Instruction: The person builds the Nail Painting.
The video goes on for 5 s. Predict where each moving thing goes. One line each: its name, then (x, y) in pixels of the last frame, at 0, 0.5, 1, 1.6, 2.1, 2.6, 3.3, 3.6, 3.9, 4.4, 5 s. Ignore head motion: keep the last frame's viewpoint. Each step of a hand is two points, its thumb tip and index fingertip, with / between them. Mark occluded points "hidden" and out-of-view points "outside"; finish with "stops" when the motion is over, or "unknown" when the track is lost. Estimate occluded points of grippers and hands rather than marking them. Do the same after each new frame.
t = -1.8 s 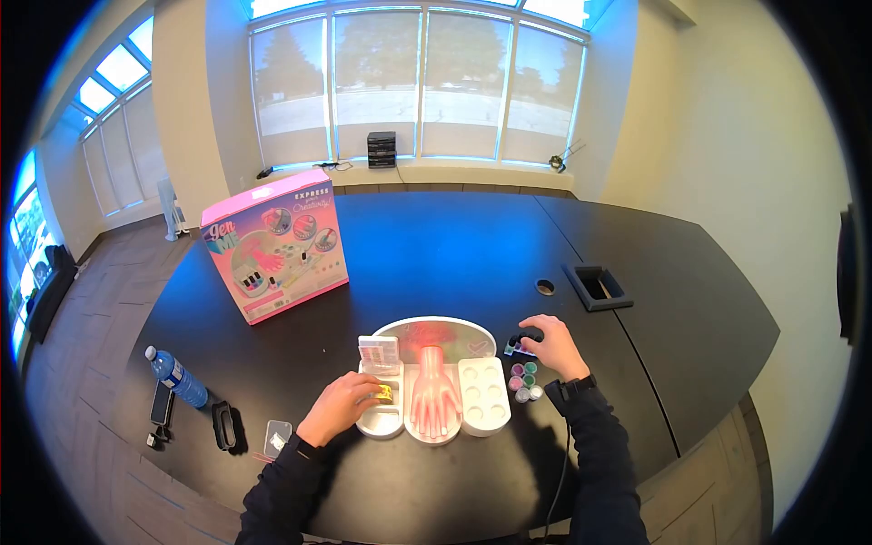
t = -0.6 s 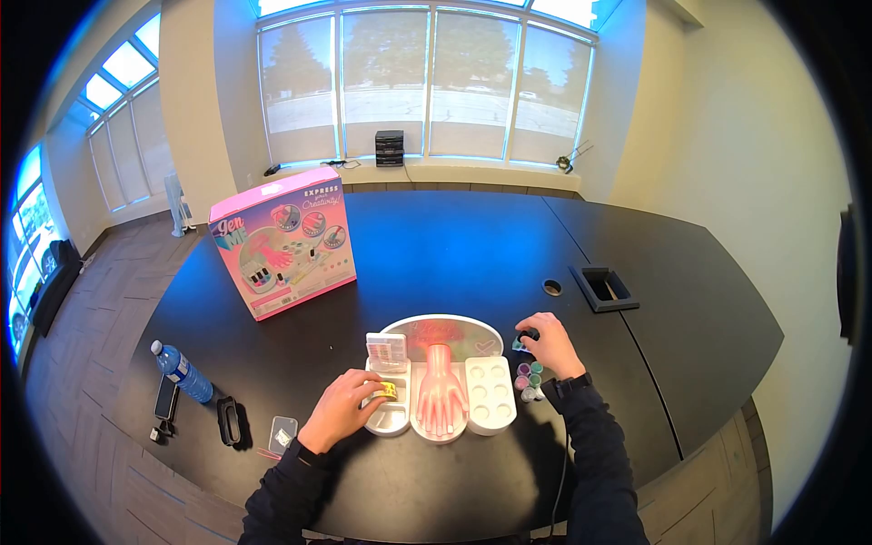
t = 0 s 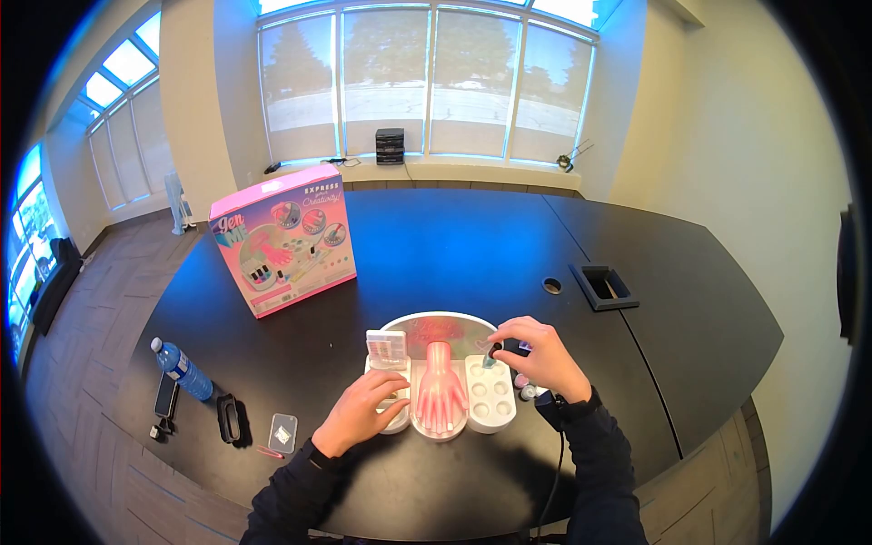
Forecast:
teal nail polish bottle: (490, 358) (446, 392) (432, 401) (380, 400) (374, 414) stops
purple nail polish bottle: (525, 343) (525, 343) (525, 343) (525, 343) (525, 343) (525, 342) (525, 340) (524, 336) (521, 328) (512, 323) (445, 375)
left hand: (407, 399)/(407, 382) (434, 411)/(430, 382) (434, 414)/(425, 389) (384, 407)/(380, 391) (374, 421)/(373, 406) (375, 421)/(376, 405) (376, 423)/(377, 404) (374, 423)/(377, 404) (373, 422)/(377, 404) (373, 417)/(373, 396) (415, 397)/(415, 371)
right hand: (495, 351)/(493, 336) (451, 389)/(443, 373) (445, 398)/(438, 380) (526, 333)/(526, 322) (530, 331)/(529, 320) (529, 331)/(527, 321) (530, 333)/(527, 322) (530, 327)/(527, 318) (528, 320)/(526, 310) (520, 315)/(517, 306) (453, 372)/(448, 354)

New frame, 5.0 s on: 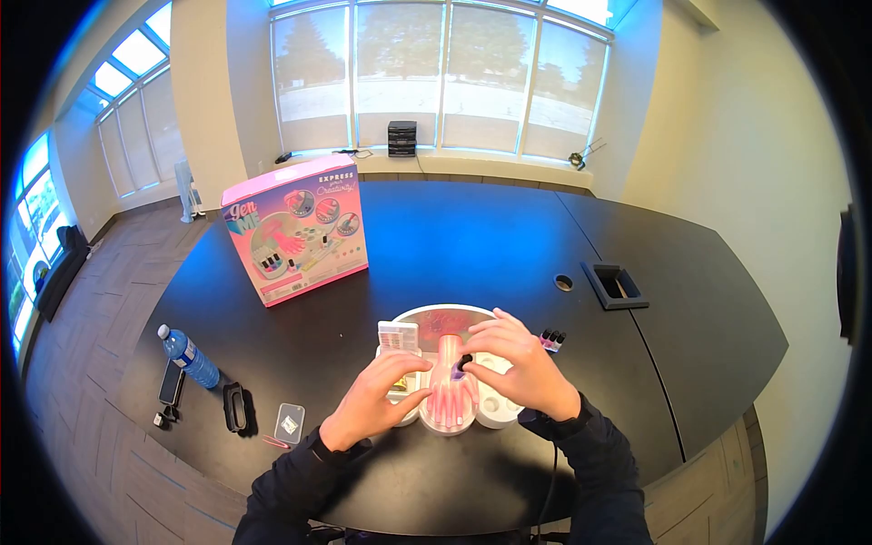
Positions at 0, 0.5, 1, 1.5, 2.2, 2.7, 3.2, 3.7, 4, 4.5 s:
purple nail polish bottle: (461, 368) (436, 385) (401, 377) (373, 385) (373, 393) stops
left hand: (427, 389)/(428, 363) (436, 393)/(430, 370) (400, 386)/(404, 361) (369, 387)/(369, 369) (374, 395)/(374, 380) (377, 399)/(378, 385) (376, 402)/(377, 386) (371, 396)/(372, 380) (367, 387)/(366, 371) (381, 372)/(379, 358)
right hand: (466, 365)/(463, 347) (439, 391)/(435, 372) (488, 364)/(488, 352) (541, 337)/(542, 328) (543, 334)/(545, 326) (547, 328)/(548, 319) (546, 329)/(547, 320) (548, 330)/(545, 322) (548, 324)/(546, 315) (537, 331)/(536, 320)

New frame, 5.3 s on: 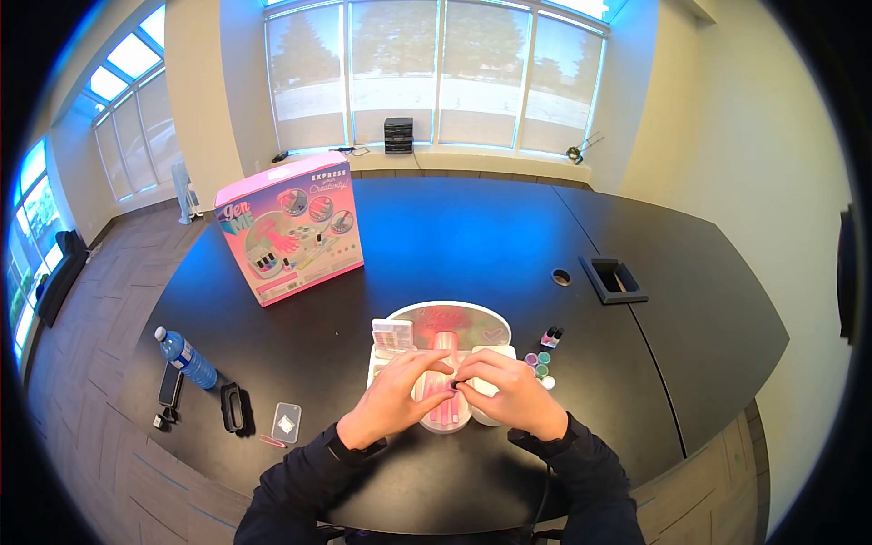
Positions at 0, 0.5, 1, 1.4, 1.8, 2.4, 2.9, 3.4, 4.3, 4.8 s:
magenta nail polish bottle: (452, 387) (444, 387) (407, 382) (395, 387) (388, 390) (383, 395) (382, 395) (381, 395) (382, 395) hidden
pink nail polish bottle: (548, 338) (548, 338) (548, 338) (548, 338) (548, 338) (548, 338) (548, 338) (547, 338) (543, 332) (514, 347)
left hand: (450, 392)/(449, 349) (442, 395)/(446, 351) (409, 390)/(412, 371) (398, 392)/(398, 377) (391, 394)/(394, 382) (386, 396)/(385, 387) (386, 395)/(385, 386) (382, 389)/(381, 379) (381, 382)/(380, 370) (407, 385)/(407, 369)
right hand: (460, 384)/(458, 376) (452, 391)/(452, 381) (504, 360)/(506, 355) (524, 355)/(527, 352) (532, 352)/(536, 350) (535, 351)/(537, 348) (550, 328)/(552, 325) (555, 328)/(557, 318) (552, 326)/(551, 313) (522, 341)/(522, 331)

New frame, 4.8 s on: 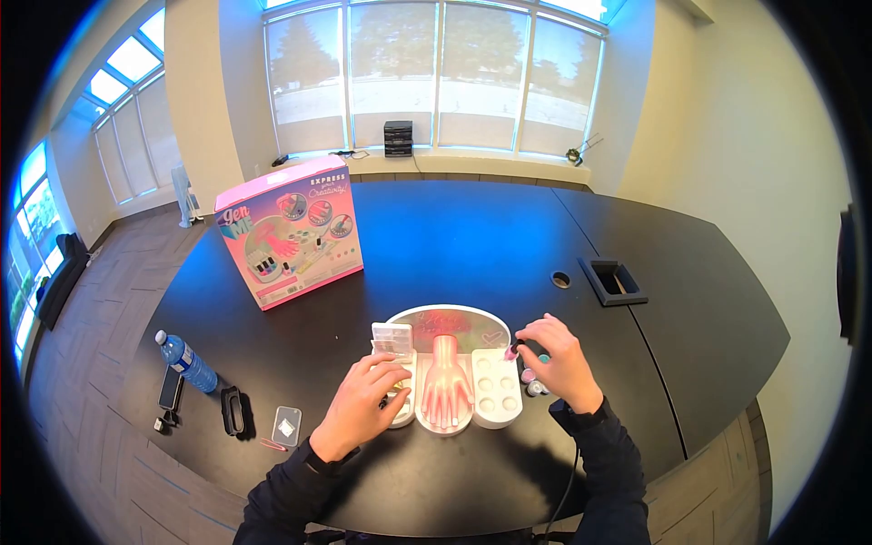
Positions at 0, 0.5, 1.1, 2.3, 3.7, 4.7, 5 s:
pink nail polish bottle: (512, 350) (458, 393) (425, 393) (392, 394) stops
clear nail polish bottle: (554, 342) (554, 342) (554, 342) (554, 342) (552, 340) (459, 390) (439, 395)
left hand: (406, 389)/(407, 372) (447, 403)/(444, 374) (429, 401)/(428, 379) (398, 400)/(398, 389) (408, 396)/(403, 376) (446, 401)/(445, 372) (441, 400)/(441, 372)
right hand: (521, 344)/(521, 334) (463, 390)/(460, 375) (464, 389)/(460, 373) (559, 342)/(559, 330) (555, 335)/(554, 323) (461, 387)/(464, 374) (444, 396)/(446, 387)

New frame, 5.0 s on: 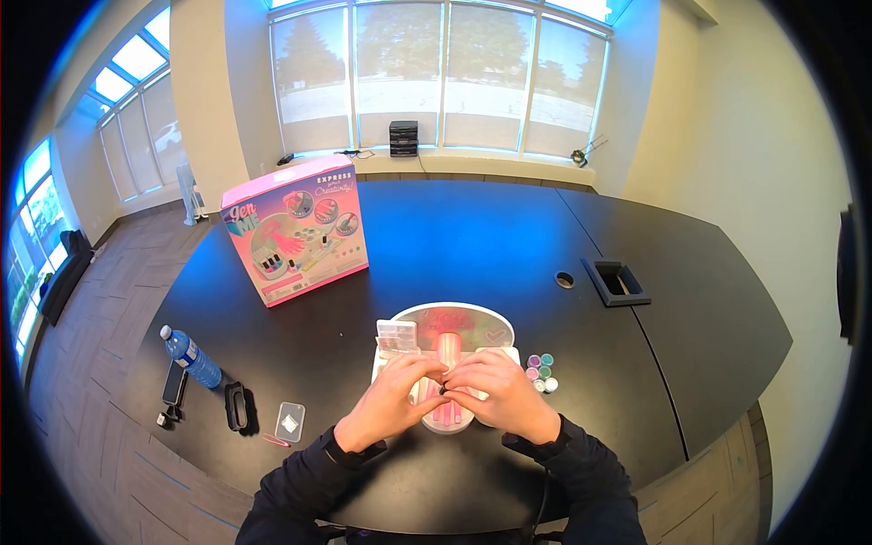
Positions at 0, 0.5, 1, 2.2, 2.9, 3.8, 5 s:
clear nail polish bottle: (443, 390) (413, 385) (408, 391) stops
purple glitter jar: (534, 361) (534, 361) (534, 361) (534, 361) (534, 359) (503, 355) (488, 362)
left hand: (445, 397)/(445, 369) (418, 391)/(417, 374) (411, 399)/(411, 384) (407, 403)/(409, 385) (391, 391)/(387, 376) (365, 389)/(358, 376) unknown
right hand: (448, 393)/(449, 383) (472, 381)/(474, 373) (495, 377)/(498, 371) (547, 351)/(545, 346) (534, 355)/(533, 353) (501, 357)/(505, 353) (505, 358)/(508, 350)

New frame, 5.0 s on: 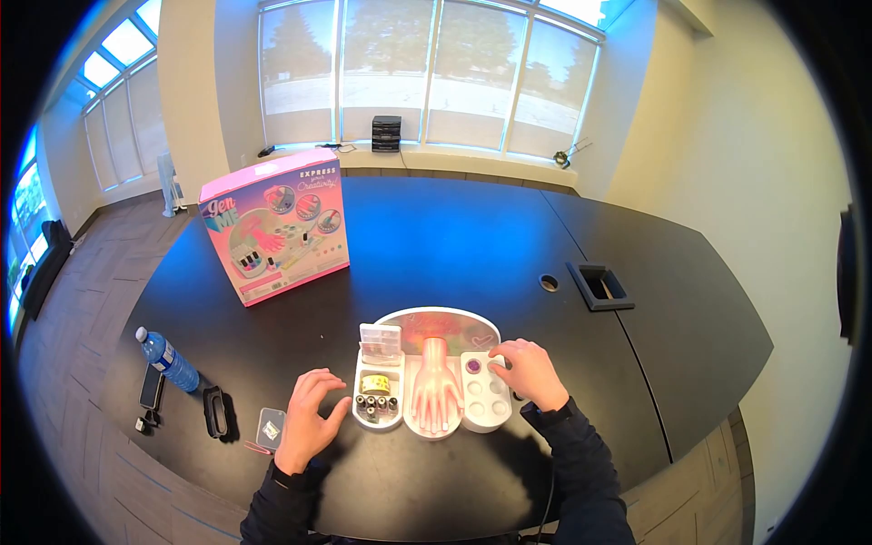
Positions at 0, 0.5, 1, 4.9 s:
teal glitter jar: hidden (533, 361) (539, 362) (495, 366)
right hand: (492, 363)/(494, 356) (528, 360)/(527, 355) (535, 363)/(534, 359) (512, 366)/(513, 362)

